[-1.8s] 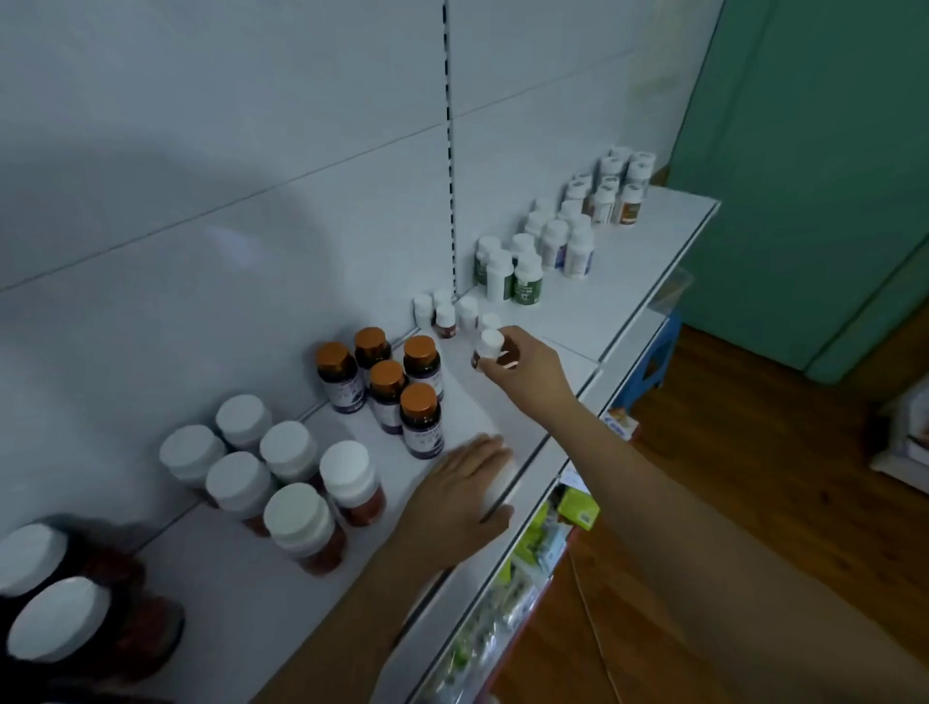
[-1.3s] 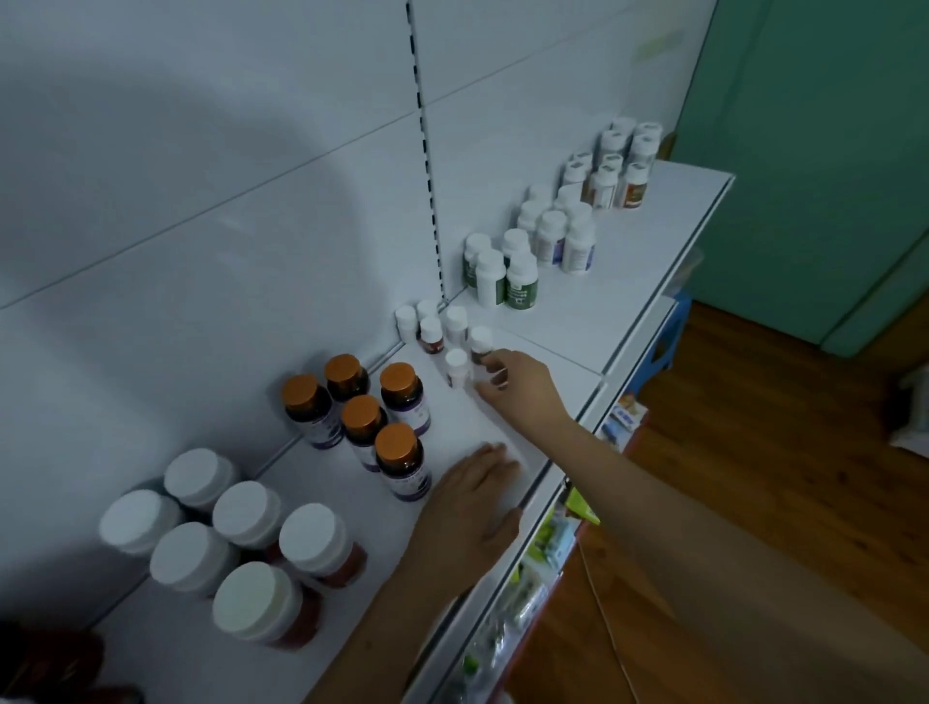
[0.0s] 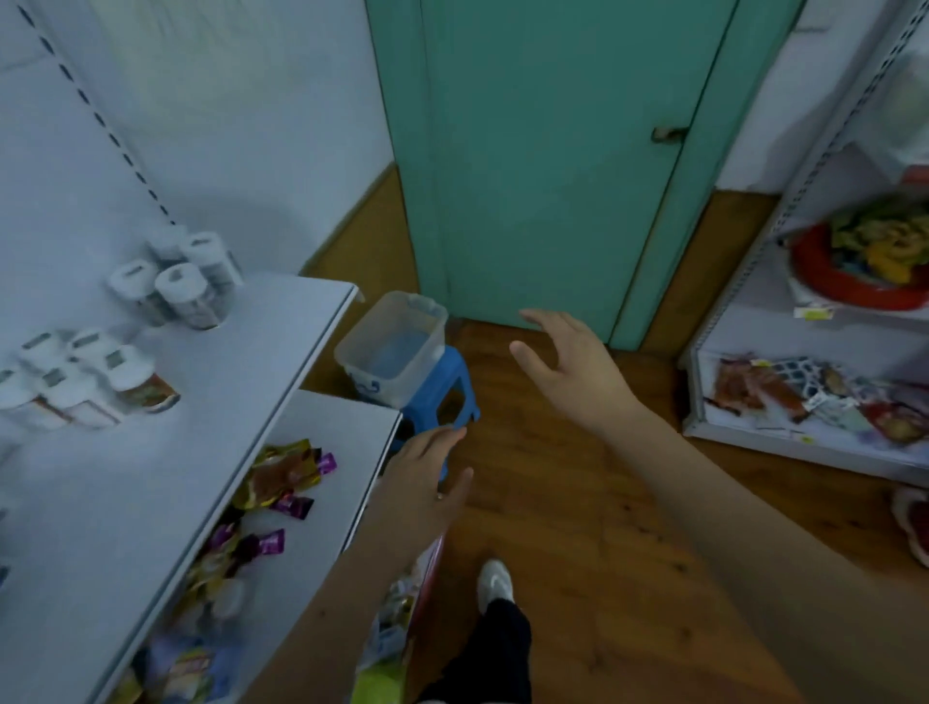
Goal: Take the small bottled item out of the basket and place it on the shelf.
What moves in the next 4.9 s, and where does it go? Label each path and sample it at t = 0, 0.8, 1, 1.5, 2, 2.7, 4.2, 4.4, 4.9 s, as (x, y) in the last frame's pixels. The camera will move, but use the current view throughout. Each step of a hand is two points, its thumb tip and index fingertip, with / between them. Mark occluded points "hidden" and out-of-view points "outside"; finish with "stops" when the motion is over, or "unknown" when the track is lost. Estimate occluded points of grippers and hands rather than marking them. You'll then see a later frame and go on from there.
small white bottle with yellow label: hidden hidden hidden (435, 350) (435, 350) (433, 359) (350, 233) (320, 172) (293, 110)
small white bottle with yellow label: hidden hidden (380, 387) (380, 387) (380, 387) (403, 385) (328, 251) (309, 197) (303, 190)
left hand: (471, 466)/(461, 426) (449, 256)/(436, 251) (425, 257)/(409, 251) (398, 308)/(383, 314) (395, 356)/(379, 370) (408, 385)/(394, 391) (333, 241)/(338, 254) (314, 190)/(323, 201) (317, 160)/(313, 199)
right hand: (514, 341)/(522, 309) (462, 167)/(456, 158) (446, 171)/(438, 167) (422, 249)/(422, 258) (423, 315)/(419, 317) (433, 353)/(428, 359) (355, 240)/(345, 236) (324, 183)/(311, 175) (289, 105)/(250, 126)

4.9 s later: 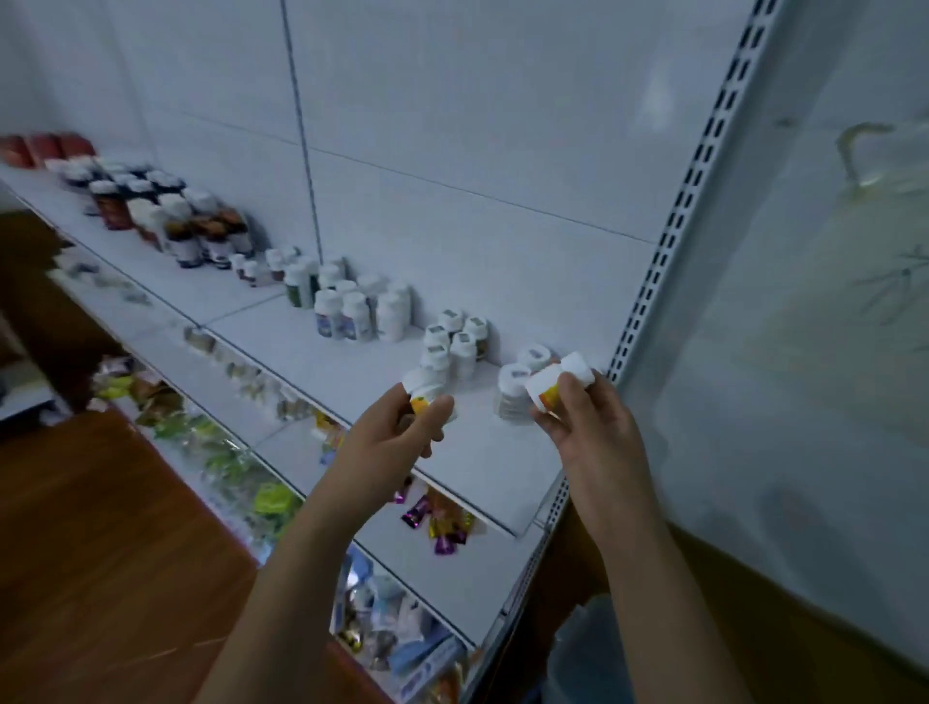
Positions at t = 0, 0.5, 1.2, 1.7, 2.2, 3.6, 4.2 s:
small white bottle with yellow label: (559, 382) (237, 380) (99, 248) (20, 201) outside (40, 158) (64, 177)
small white bottle with yellow label: (425, 392) (90, 413) outside outside outside (9, 150) (61, 163)
small white bottle with yellow label: hidden (102, 488) (15, 314) outside hidden hidden (52, 169)
left hand: (446, 396)/(448, 414) (102, 407)/(152, 437) (10, 265)/(39, 279) outside outside (18, 152)/(12, 163) (59, 170)/(68, 159)
right hand: (563, 376)/(553, 357) (234, 373)/(235, 365) (92, 241)/(100, 246) (8, 191)/(22, 199) outside (34, 156)/(37, 152) (52, 177)/(62, 171)

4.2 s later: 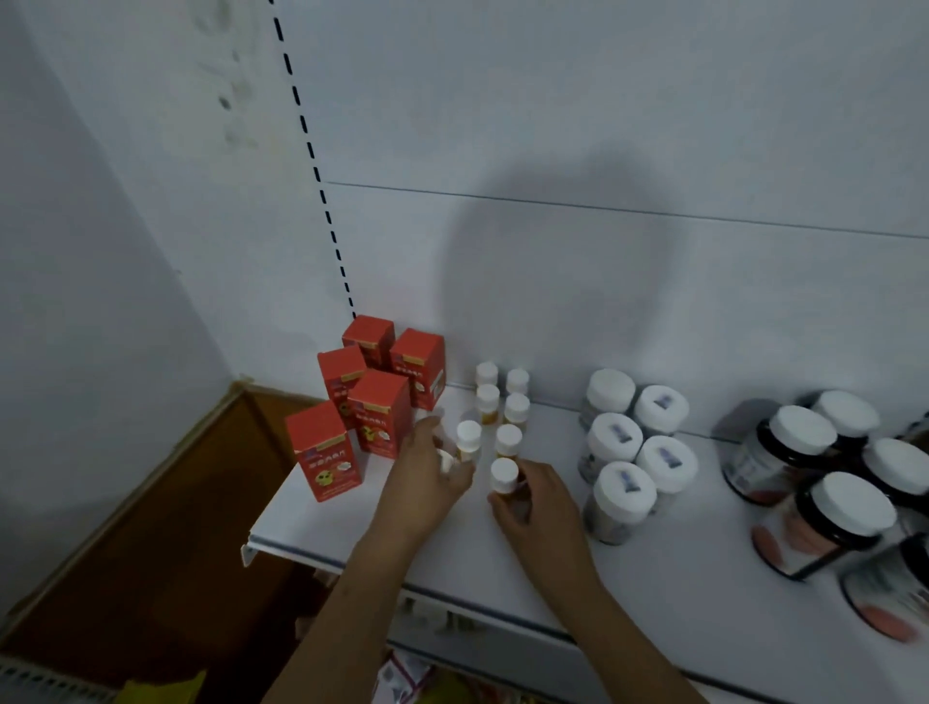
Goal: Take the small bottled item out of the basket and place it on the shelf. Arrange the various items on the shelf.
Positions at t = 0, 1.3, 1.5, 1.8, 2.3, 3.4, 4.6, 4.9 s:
small white bottle with yellow label: (447, 463) (469, 465) stops
red carton: (324, 451) (324, 451) (324, 451) (324, 451) (330, 438) (344, 412) stops
red carton: (380, 412) (380, 412) (380, 412) (380, 412) (383, 405) (400, 390) (397, 385) (392, 380)
red carton: (343, 375) (343, 375) (343, 375) (343, 375) (343, 375) (349, 358) stops
red carton: (420, 366) (420, 366) (420, 366) (420, 366) (420, 366) (419, 347) (410, 344) (405, 341)
left hand: (471, 461)/(444, 411) (465, 506)/(448, 444) (442, 536)/(439, 491) (354, 502)/(314, 459) (355, 458)/(321, 412) (355, 442)/(360, 377) (346, 448)/(361, 423) (349, 453)/(366, 412)
right hand: (493, 497)/(501, 468) (503, 508)/(520, 478) (515, 528)/(536, 486) (458, 475)/(476, 430) (386, 408)/(393, 375) (370, 399)/(406, 361) (371, 414)/(412, 358) (366, 400)/(403, 349)

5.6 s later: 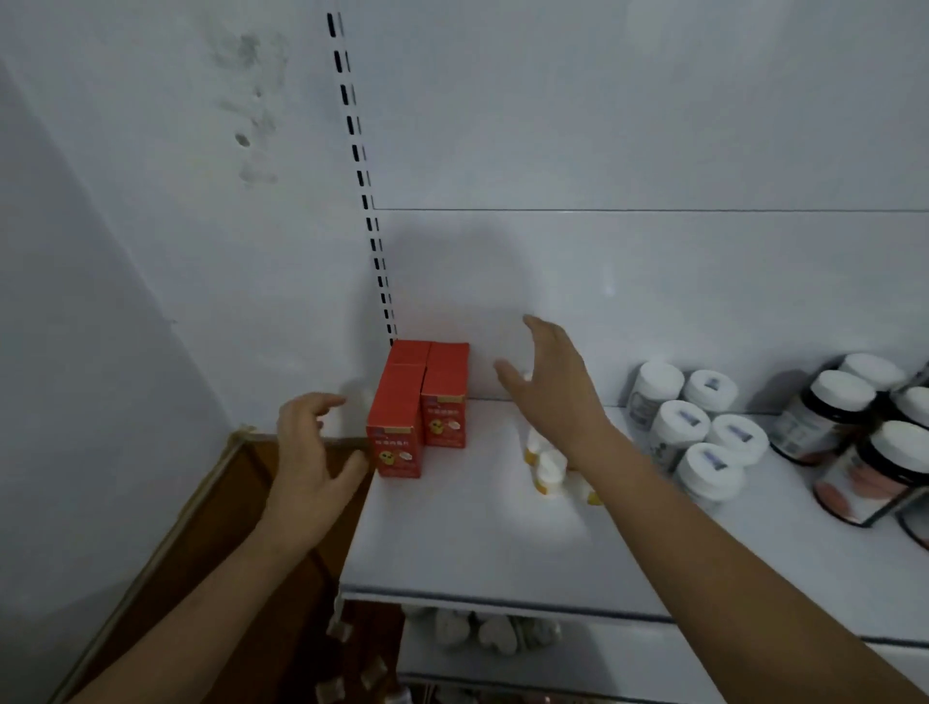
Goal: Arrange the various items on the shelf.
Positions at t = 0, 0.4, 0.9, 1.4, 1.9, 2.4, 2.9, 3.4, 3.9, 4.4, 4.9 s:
small white bottle with yellow label: (591, 492) (591, 492) (591, 492) (573, 471) (572, 445) (570, 446) (574, 444) (571, 443) (570, 444) (570, 442) (566, 451)
small white bottle with yellow label: (544, 439) (544, 439) (544, 439) (554, 430) (548, 418) stops
small white bottle with yellow label: (557, 470) (557, 470) (557, 470) (553, 454) (548, 441) stops
small white bottle with yellow label: (577, 444) (577, 444) (577, 444) (578, 438) (573, 417) stops
left hand: (373, 445)/(347, 397) (558, 449)/(554, 400) (560, 491)/(528, 435) (553, 477)/(531, 430) (558, 463)/(542, 401) (554, 465)/(547, 398) (549, 465)/(540, 394) (581, 456)/(548, 387) (583, 454)/(539, 381) (583, 454)/(545, 383) (575, 466)/(546, 388)
right hand: (498, 361)/(528, 315) (654, 342)/(668, 312) (585, 510)/(604, 449) (581, 494)/(596, 462) (563, 456)/(583, 411) (555, 456)/(575, 403) (573, 480)/(600, 424) (571, 485)/(587, 441) (570, 477)/(585, 422) (582, 465)/(596, 414) (560, 394)/(557, 376)

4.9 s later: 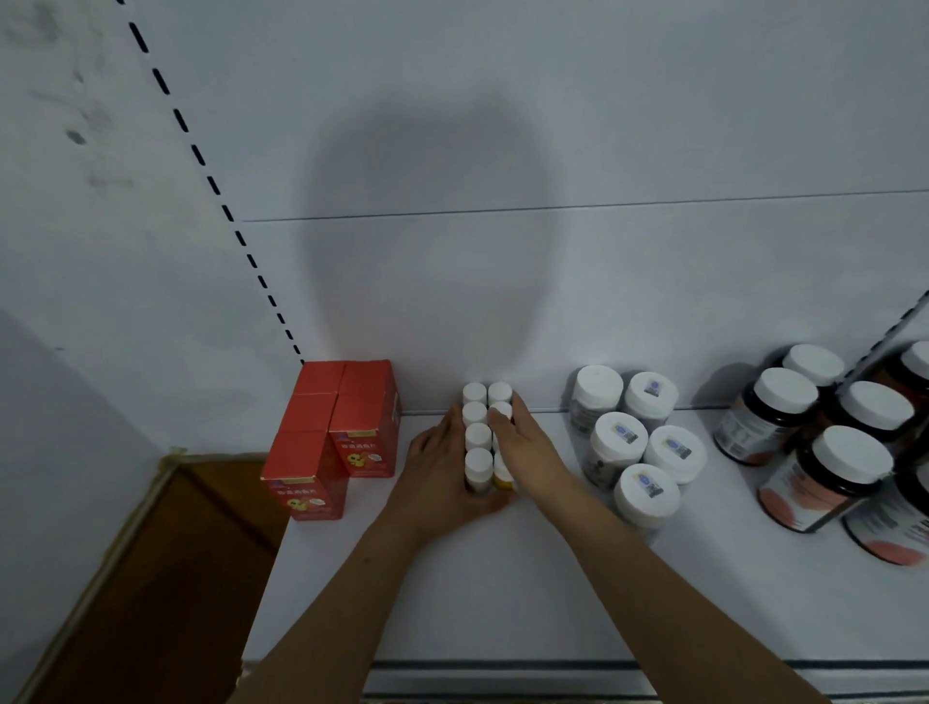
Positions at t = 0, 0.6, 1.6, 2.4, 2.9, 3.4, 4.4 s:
white jar with lid sticker: (644, 499) (644, 499) (644, 499) (629, 473) stops
white jar with lid sticker: (615, 444) (615, 444) (615, 444) (616, 422) (612, 421) (619, 421) (619, 423)
white jar with lid sticker: (674, 456) (674, 456) (674, 456) (668, 444) (656, 428) stops
left hand: (512, 488)/(481, 401) (515, 492)/(480, 395) (498, 504)/(432, 420) (662, 512)/(581, 421) (648, 515)/(598, 426) (661, 521)/(607, 420) (749, 579)/(755, 548)
right hand: (491, 411)/(488, 390) (502, 409)/(491, 399) (499, 494)/(547, 423) (647, 477)/(656, 416) (637, 463)/(653, 420) (636, 462)/(651, 413) (880, 566)/(876, 536)

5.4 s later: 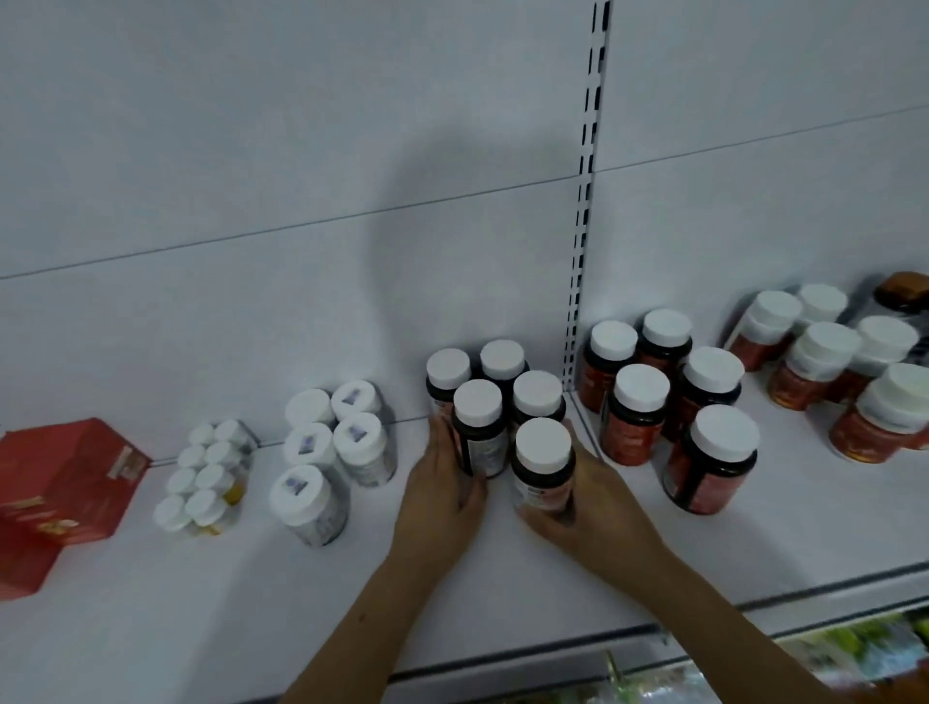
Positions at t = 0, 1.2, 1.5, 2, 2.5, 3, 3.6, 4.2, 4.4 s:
dark bottle with red label: (711, 459) (711, 459) (711, 459) (711, 459) (706, 460) (654, 450) (627, 455) (625, 454) (632, 451)
dark bottle with red label: (634, 414) (634, 414) (634, 414) (634, 414) (636, 404) (617, 391) stops
dark bottle with red label: (707, 386) (707, 386) (707, 386) (707, 386) (707, 386) (688, 384) stops
dark bottle with red label: (607, 361) (607, 361) (607, 361) (607, 361) (607, 361) (610, 347) stops
left hand: (481, 471)/(442, 401) (492, 473)/(466, 419) (492, 472)/(468, 424) (522, 509)/(532, 493) (760, 497)/(632, 412) (713, 469)/(638, 399) (694, 486)/(632, 426) (687, 486)/(644, 433) (702, 483)/(650, 432)
right hand: (514, 504)/(540, 419) (521, 515)/(542, 435) (525, 518)/(548, 440) (674, 560)/(671, 536) (771, 456)/(799, 405) (684, 426)/(672, 368) (689, 427)/(673, 373) (688, 427)/(678, 367) (687, 426)/(682, 365)

